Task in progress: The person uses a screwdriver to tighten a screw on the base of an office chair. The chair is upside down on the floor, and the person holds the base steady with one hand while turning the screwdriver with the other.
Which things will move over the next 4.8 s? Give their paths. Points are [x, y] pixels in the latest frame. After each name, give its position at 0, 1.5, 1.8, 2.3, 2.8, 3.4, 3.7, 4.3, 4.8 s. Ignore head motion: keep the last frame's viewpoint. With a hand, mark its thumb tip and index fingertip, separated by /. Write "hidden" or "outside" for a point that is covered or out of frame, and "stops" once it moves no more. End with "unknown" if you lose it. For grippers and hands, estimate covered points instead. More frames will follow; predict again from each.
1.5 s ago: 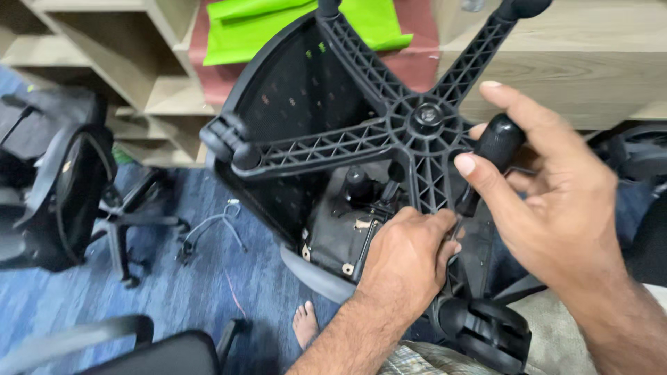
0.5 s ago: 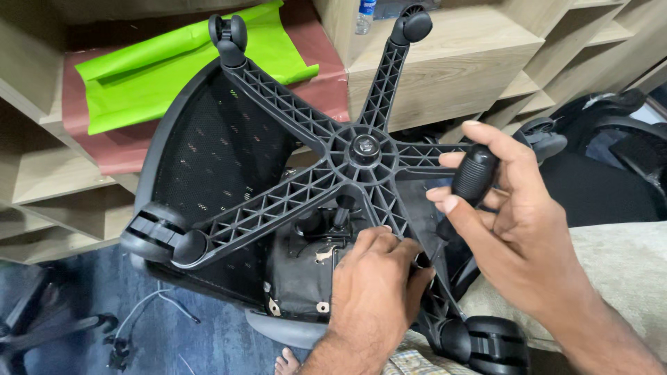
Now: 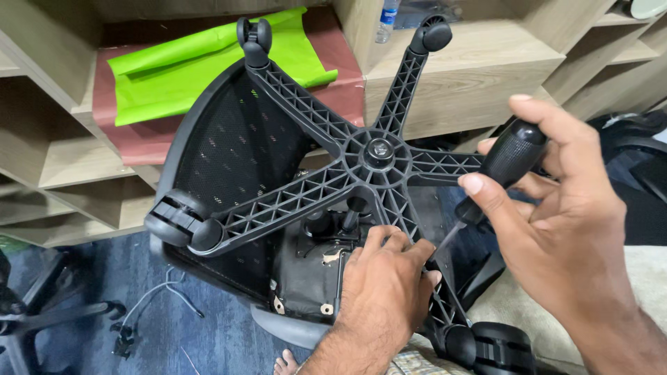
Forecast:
black-handled screwdriver: [492, 182] [492, 184] [464, 201] [451, 180] stops
left hand: [435, 282]/[426, 257] [437, 267]/[422, 247] [431, 266]/[422, 246] [432, 256]/[420, 241] [442, 229]/[428, 206] [453, 208]/[439, 186] [456, 211]/[449, 169] [456, 221]/[438, 191] [444, 228]/[434, 202]
right hand: [475, 184]/[520, 108] [483, 181]/[513, 119] [453, 202]/[466, 142] [449, 183]/[457, 116] [438, 186]/[453, 118] [442, 186]/[443, 130] [435, 179]/[438, 139] [440, 178]/[441, 128] [444, 189]/[447, 125]

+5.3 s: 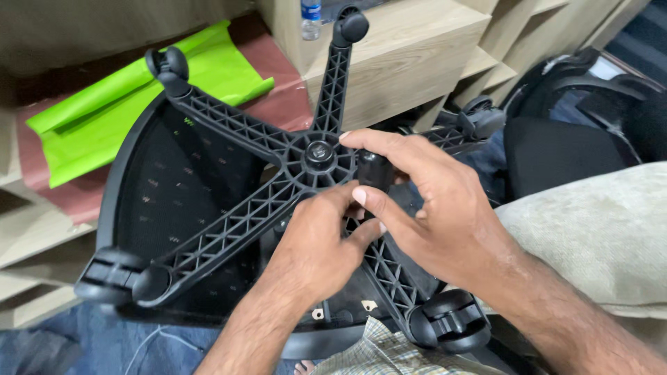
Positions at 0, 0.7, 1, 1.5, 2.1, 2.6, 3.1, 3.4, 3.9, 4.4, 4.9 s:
black-handled screwdriver: [372, 185] [383, 171] [370, 171] [359, 188] [371, 184] [374, 183] [366, 182] [356, 180] [360, 167] [370, 162] [358, 169]
left hand: [378, 225]/[368, 203] [374, 212]/[366, 187] [363, 212]/[353, 188] [358, 235]/[344, 167] [361, 230]/[356, 200] [378, 221]/[366, 179] [371, 222]/[357, 180] [366, 227]/[357, 187] [372, 211]/[349, 180] [387, 204]/[360, 173] [375, 210]/[348, 180]
right hand: [359, 196]/[350, 135] [369, 185]/[375, 110] [351, 191]/[359, 116] [344, 196]/[338, 144] [346, 187]/[346, 143] [348, 189]/[350, 146] [341, 189]/[335, 149] [337, 187]/[325, 141] [336, 169]/[327, 128] [347, 169]/[341, 134] [340, 182]/[321, 141]

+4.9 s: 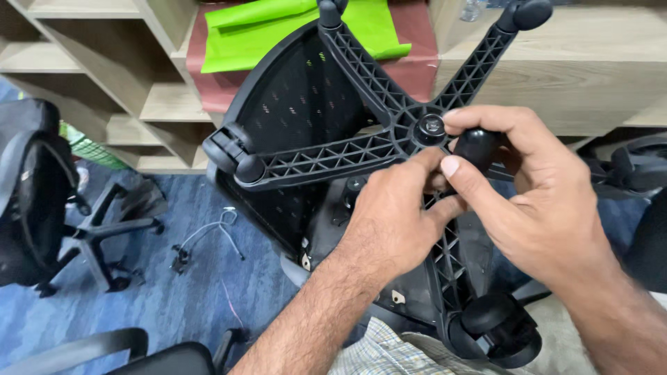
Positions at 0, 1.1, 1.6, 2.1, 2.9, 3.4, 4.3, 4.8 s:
black-handled screwdriver: [470, 158] [427, 148] [444, 143] [454, 139] [452, 137] [451, 142] [471, 133] [472, 138]
left hand: [464, 206]/[449, 167] [426, 198]/[432, 162] [448, 199]/[427, 171] [448, 186]/[438, 167] [448, 195]/[442, 174] [453, 197]/[444, 165] [460, 188]/[461, 159] [470, 190]/[468, 152]
right hand: [448, 163]/[451, 114] [419, 153]/[414, 107] [433, 151]/[429, 115] [440, 150]/[445, 97] [442, 146]/[445, 97] [437, 154]/[441, 107] [460, 138]/[468, 91] [461, 147]/[472, 98]

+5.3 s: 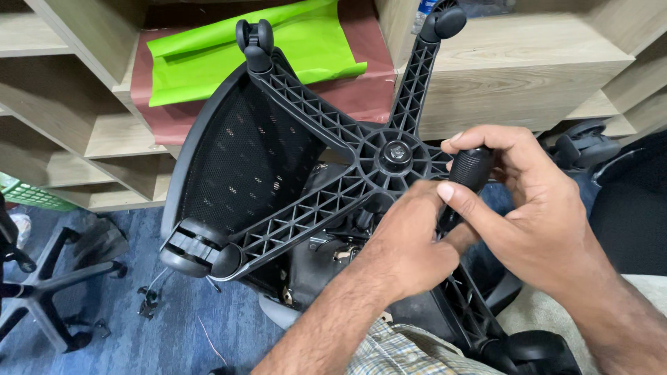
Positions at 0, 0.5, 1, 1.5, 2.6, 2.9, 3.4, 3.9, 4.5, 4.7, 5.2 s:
black-handled screwdriver: [463, 181] [467, 190] [464, 192] [473, 189] [474, 189] [474, 191] [478, 185] [482, 187] [479, 191] stops
left hand: [477, 232]/[464, 186] [466, 239]/[452, 216] [466, 235]/[464, 203] [469, 244]/[452, 206] [474, 239]/[457, 201] [473, 247]/[464, 214] [470, 238]/[468, 196] [486, 232]/[478, 184] [481, 246]/[470, 200] [470, 243]/[461, 204] [470, 246]/[468, 204]
right hand: [448, 193]/[460, 143] [446, 204]/[460, 152] [444, 214]/[455, 161] [455, 205]/[460, 155] [454, 202]/[459, 159] [454, 203]/[461, 157] [457, 199]/[469, 151] [460, 193]/[470, 154] [463, 197]/[466, 158] [460, 201]/[465, 157] [462, 202]/[470, 160]

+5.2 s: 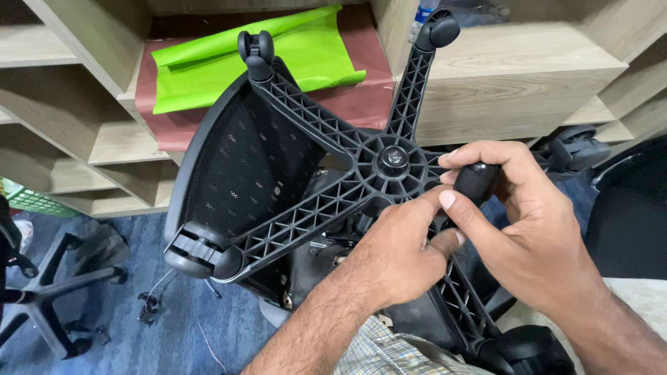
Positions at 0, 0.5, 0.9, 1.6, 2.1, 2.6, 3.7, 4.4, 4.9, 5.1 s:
black-handled screwdriver: [468, 192] [462, 190] [452, 192] [513, 176] [476, 190] [516, 172] [489, 181] [474, 178] [485, 219] [498, 224]
left hand: [457, 244]/[456, 203] [468, 233]/[455, 195] [455, 236]/[439, 205] [445, 260]/[443, 247] [440, 259]/[439, 240] [437, 258]/[439, 239] [431, 250]/[442, 221] [429, 248]/[436, 216] [426, 258]/[417, 223] [422, 270]/[420, 234]
right hand: [447, 200]/[454, 160] [440, 197]/[445, 159] [439, 206]/[442, 161] [503, 184]/[543, 109] [474, 203]/[483, 140] [509, 174]/[549, 113] [477, 179]/[488, 136] [461, 182]/[468, 130] [468, 230]/[462, 198] [502, 228]/[510, 193]

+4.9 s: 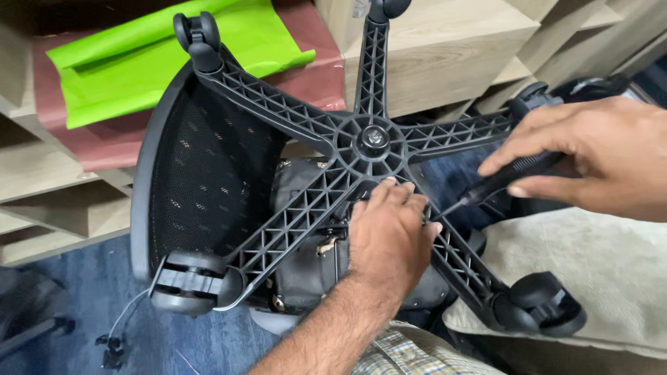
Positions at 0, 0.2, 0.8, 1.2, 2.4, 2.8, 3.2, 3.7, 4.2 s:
black-handled screwdriver: [498, 181] [499, 183] [485, 176] [519, 156] [477, 152] [469, 154] [481, 148] [480, 139] [477, 127]
left hand: [437, 228]/[422, 196] [437, 240]/[425, 206] [433, 230]/[421, 203] [435, 218]/[433, 206] [437, 207]/[430, 196] [431, 208]/[429, 195] [433, 209]/[430, 197] [440, 204]/[433, 194] [443, 201]/[438, 189]
right hand: [485, 194]/[470, 165] [507, 187]/[503, 153] [489, 195]/[457, 155] [521, 168]/[505, 138] [461, 165]/[431, 136] [478, 166]/[452, 132] [445, 146]/[425, 109] [491, 128]/[492, 105] [478, 121]/[468, 105]

